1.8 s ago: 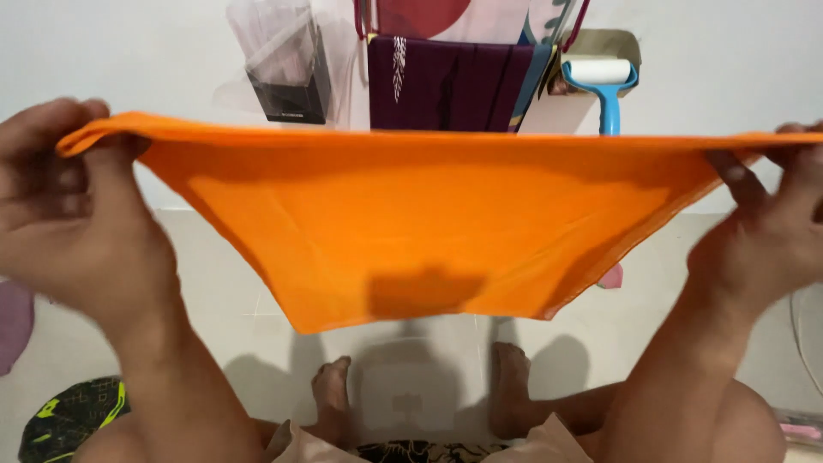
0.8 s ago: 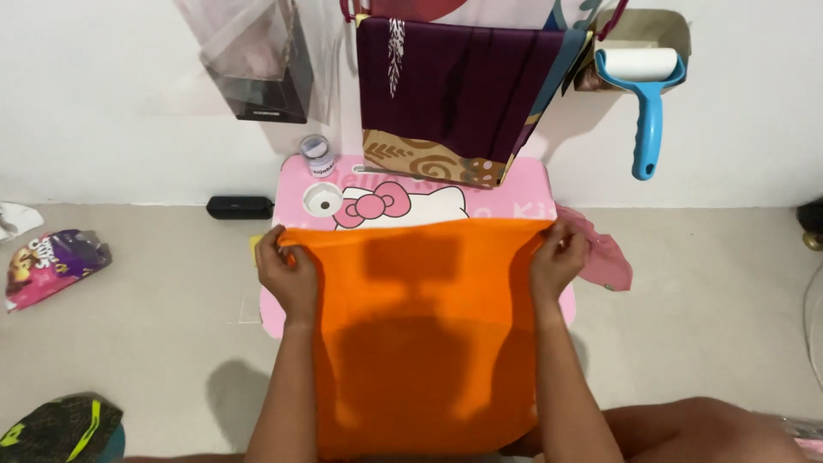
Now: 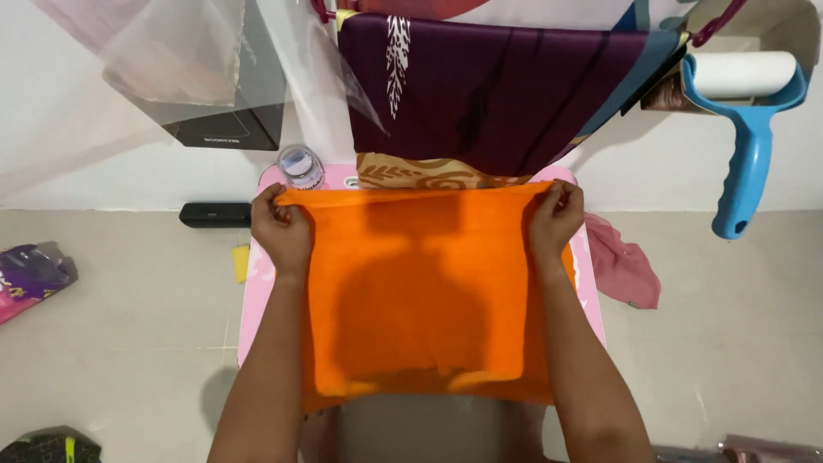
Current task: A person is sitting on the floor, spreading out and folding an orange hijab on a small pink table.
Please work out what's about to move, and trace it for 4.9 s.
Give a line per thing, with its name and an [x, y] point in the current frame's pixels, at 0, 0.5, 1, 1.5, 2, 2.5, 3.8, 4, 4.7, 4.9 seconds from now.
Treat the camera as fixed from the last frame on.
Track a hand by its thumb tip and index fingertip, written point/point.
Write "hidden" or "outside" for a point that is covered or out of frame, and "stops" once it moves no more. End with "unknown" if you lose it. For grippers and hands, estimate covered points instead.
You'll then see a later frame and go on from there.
orange hijab: [422, 293] [424, 298] [429, 307] [427, 300] [432, 306] [431, 307] [426, 293] stops
left hand: [288, 209]/[281, 187] [269, 238]/[267, 214] [272, 281]/[273, 264] [270, 297]/[282, 279] [276, 296]/[270, 269] [274, 297]/[272, 275] [325, 281]/[309, 233] [309, 306]/[299, 255] [296, 286]/[303, 268] [293, 282]/[300, 270]
right hand: [557, 183]/[553, 184] [585, 205]/[581, 203] [585, 257]/[577, 250] [574, 278]/[572, 264] [589, 276]/[593, 261] [584, 275]/[586, 264] [549, 263]/[550, 218] [581, 290]/[577, 258] [554, 277]/[549, 250] [548, 275]/[545, 247]

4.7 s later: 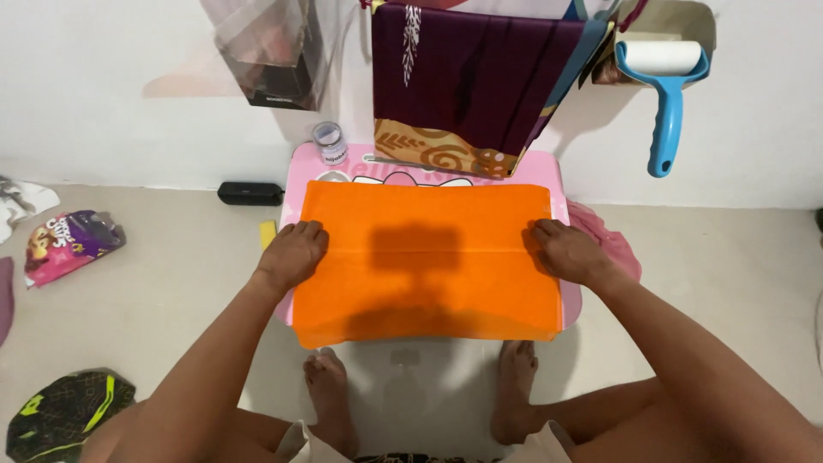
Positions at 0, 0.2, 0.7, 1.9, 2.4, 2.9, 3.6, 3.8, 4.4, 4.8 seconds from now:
left hand: [314, 254]/[320, 241] [312, 250]/[318, 242] [315, 231]/[316, 222] [304, 220]/[312, 212] [299, 232]/[308, 224] [299, 234]/[309, 227] [324, 239]/[325, 221] [347, 235]/[341, 215] [353, 231]/[332, 203] [350, 228]/[329, 198]
right hand: [539, 257]/[535, 235] [533, 256]/[531, 232] [461, 252]/[472, 225] [459, 248]/[457, 232] [536, 249]/[543, 236] [564, 246]/[563, 243] [555, 249]/[548, 237] [545, 226]/[535, 213] [508, 224]/[528, 198] [504, 213]/[532, 181]

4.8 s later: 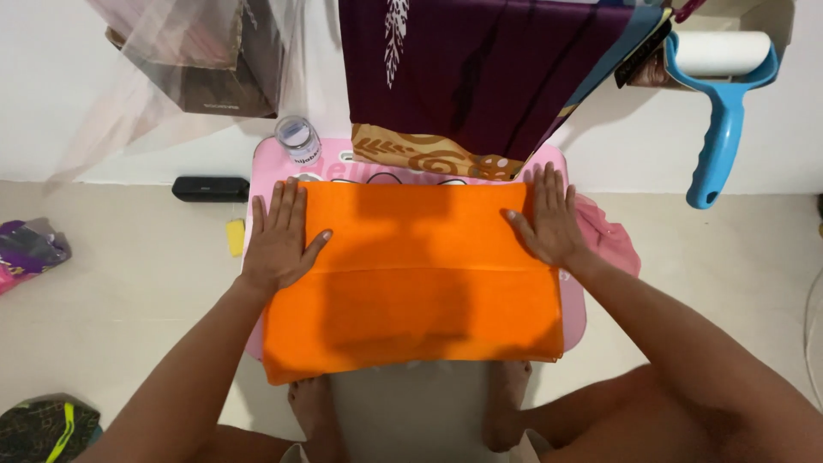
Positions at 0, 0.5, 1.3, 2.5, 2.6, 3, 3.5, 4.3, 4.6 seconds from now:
orange hijab: [414, 274] [414, 271] [416, 260] [423, 259] [420, 257] [422, 258] [419, 252] [422, 260] [423, 237]
left hand: [328, 228]/[302, 190] [325, 236]/[295, 199] [336, 363]/[335, 290] [278, 343]/[292, 317] [280, 335]/[280, 323] [295, 283]/[298, 258] [283, 270]/[286, 246] [306, 330]/[333, 307] [293, 311]/[308, 278]
right hand: [505, 207]/[536, 168] [506, 231]/[532, 194] [534, 355]/[521, 301] [587, 313]/[575, 304] [594, 303]/[584, 301] [562, 292]/[556, 273] [533, 300]/[537, 255] [553, 319]/[525, 291] [561, 292]/[544, 275]

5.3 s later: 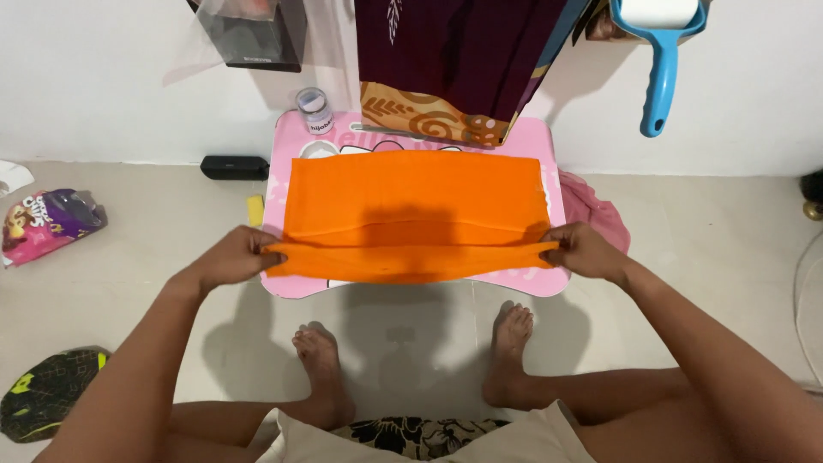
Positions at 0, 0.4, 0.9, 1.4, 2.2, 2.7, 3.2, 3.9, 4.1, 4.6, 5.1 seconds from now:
orange hijab: [415, 216] [410, 208] [406, 215] [408, 211] [411, 208] [415, 237] [414, 245] [406, 248] stops
left hand: [274, 260]/[286, 259] [272, 200]/[277, 194] [286, 193]/[285, 194] [287, 173]/[280, 175] [348, 242]/[333, 210] [343, 268]/[330, 234] [306, 220]/[306, 187] [282, 207]/[286, 207] [284, 205]/[286, 203] [286, 216]/[283, 209] [277, 212]/[280, 208]
right hand: [550, 259]/[540, 256] [539, 206]/[532, 199] [509, 202]/[515, 192] [518, 179]/[521, 175] [484, 255]/[487, 217] [500, 277]/[503, 247] [520, 231]/[519, 205] [514, 222]/[516, 217] [516, 216]/[520, 214] [518, 231]/[519, 224] [535, 227]/[529, 222]

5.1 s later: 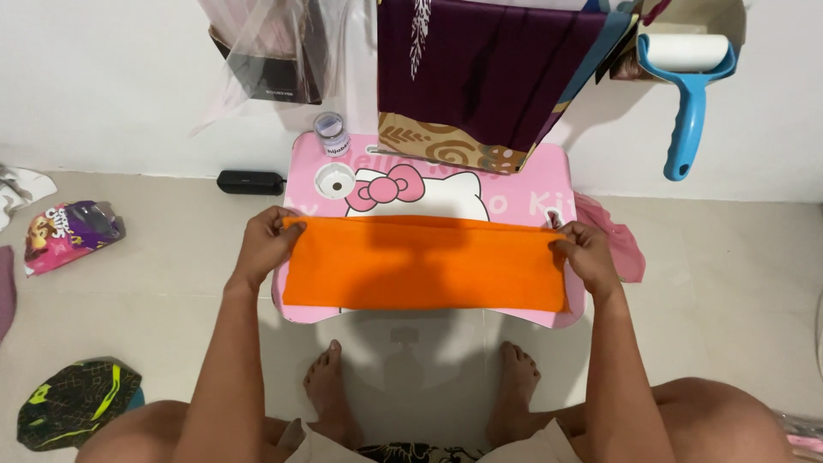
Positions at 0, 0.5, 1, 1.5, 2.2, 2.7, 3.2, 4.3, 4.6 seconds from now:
orange hijab: [424, 264] [425, 261] [426, 257] [425, 258] [427, 263] [428, 263] [426, 264] [431, 237] [430, 192]
left hand: [298, 229]/[301, 224] [303, 218]/[303, 215] [310, 232]/[289, 205] [300, 239]/[285, 216] [330, 247]/[325, 235] [415, 274]/[410, 244] [400, 257]/[391, 226] [309, 205]/[310, 198] [286, 206]/[283, 200]
right hand: [558, 246]/[552, 240] [544, 231]/[546, 226] [542, 238]/[557, 216] [556, 239]/[573, 219] [494, 254]/[507, 235] [419, 265]/[424, 235] [503, 251]/[520, 225] [550, 224]/[551, 212] [569, 215]/[570, 204]

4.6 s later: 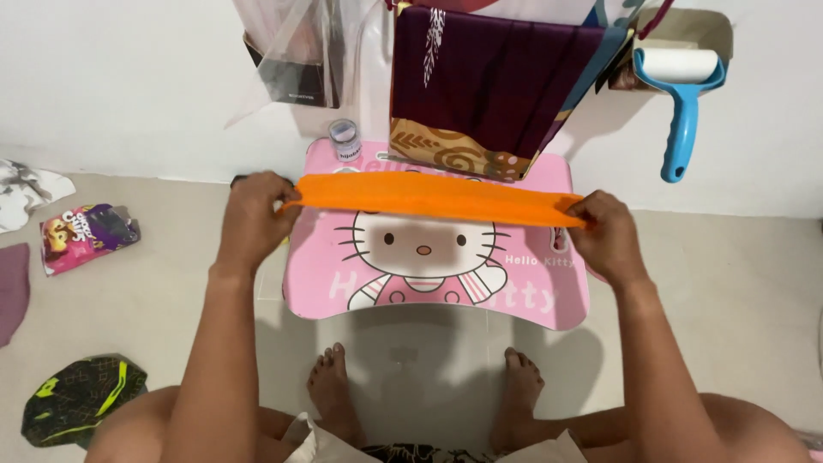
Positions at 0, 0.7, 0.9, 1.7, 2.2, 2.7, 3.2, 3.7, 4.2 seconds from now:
orange hijab: [435, 199] [436, 236] [437, 236] [435, 237] [433, 247] [432, 250] [427, 254] stops
left hand: [298, 208]/[296, 202] [359, 260]/[356, 254] [389, 266]/[383, 256] [353, 257]/[335, 230] [342, 271]/[321, 237] [438, 252]/[427, 222] [376, 252]/[345, 217] [398, 251]/[375, 215] [411, 256]/[389, 220]
right hand: [566, 225]/[567, 215] [514, 268]/[514, 258] [477, 268]/[481, 259] [516, 263]/[528, 242] [537, 275]/[552, 251] [437, 249]/[447, 220] [510, 265]/[541, 242] [455, 248]/[474, 219] [502, 265]/[531, 238]

